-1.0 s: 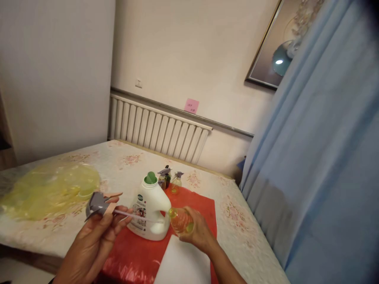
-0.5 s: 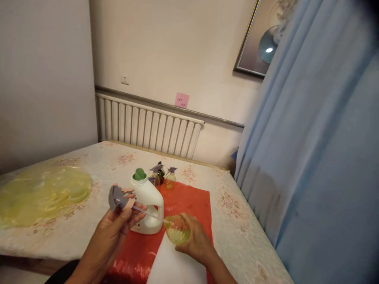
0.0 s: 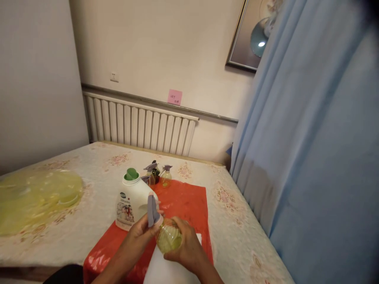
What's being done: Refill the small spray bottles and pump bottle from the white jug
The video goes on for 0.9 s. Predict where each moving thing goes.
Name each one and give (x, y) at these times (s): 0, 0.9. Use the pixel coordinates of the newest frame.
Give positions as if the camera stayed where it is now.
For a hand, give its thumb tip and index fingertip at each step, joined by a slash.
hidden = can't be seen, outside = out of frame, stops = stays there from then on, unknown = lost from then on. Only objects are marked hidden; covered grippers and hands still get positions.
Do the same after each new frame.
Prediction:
yellow translucent spray bottle body: (169, 237) (167, 248)
gray trigger spray head with tube: (129, 206) (159, 211)
right hand: (167, 259)/(170, 219) (160, 272)/(164, 228)

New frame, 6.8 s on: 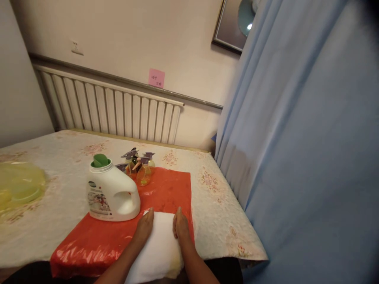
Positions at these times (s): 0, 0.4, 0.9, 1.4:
right hand: (181, 207)/(172, 223) (181, 208)/(173, 226) (172, 213)/(174, 209) unknown

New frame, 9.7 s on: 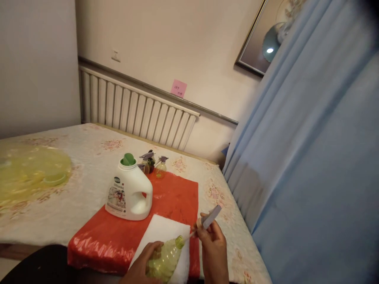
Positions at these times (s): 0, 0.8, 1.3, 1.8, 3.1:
yellow translucent spray bottle body: (165, 260) (144, 254) (143, 254) (141, 254) (144, 249)
gray trigger spray head with tube: (210, 218) (173, 195) (164, 203) (165, 206) (164, 211)
left hand: (158, 283)/(164, 246) (134, 276)/(146, 245) unknown
right hand: (199, 222)/(201, 215) (176, 201)/(174, 199) (172, 204)/(169, 206) (172, 207)/(169, 208) (151, 256)/(154, 244)

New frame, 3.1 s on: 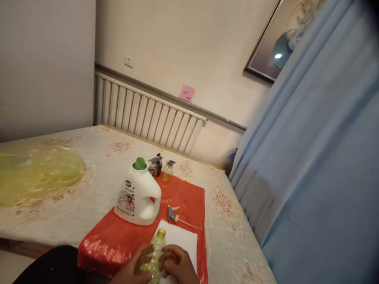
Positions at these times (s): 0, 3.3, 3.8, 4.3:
yellow translucent spray bottle body: (154, 256) (151, 215) (151, 206) (151, 208)
white jug with green spout: (137, 196) (193, 196) (190, 216) (185, 223)
right hand: (161, 265)/(163, 251) (202, 194)/(211, 197) (197, 216)/(204, 215) (191, 224)/(200, 221)

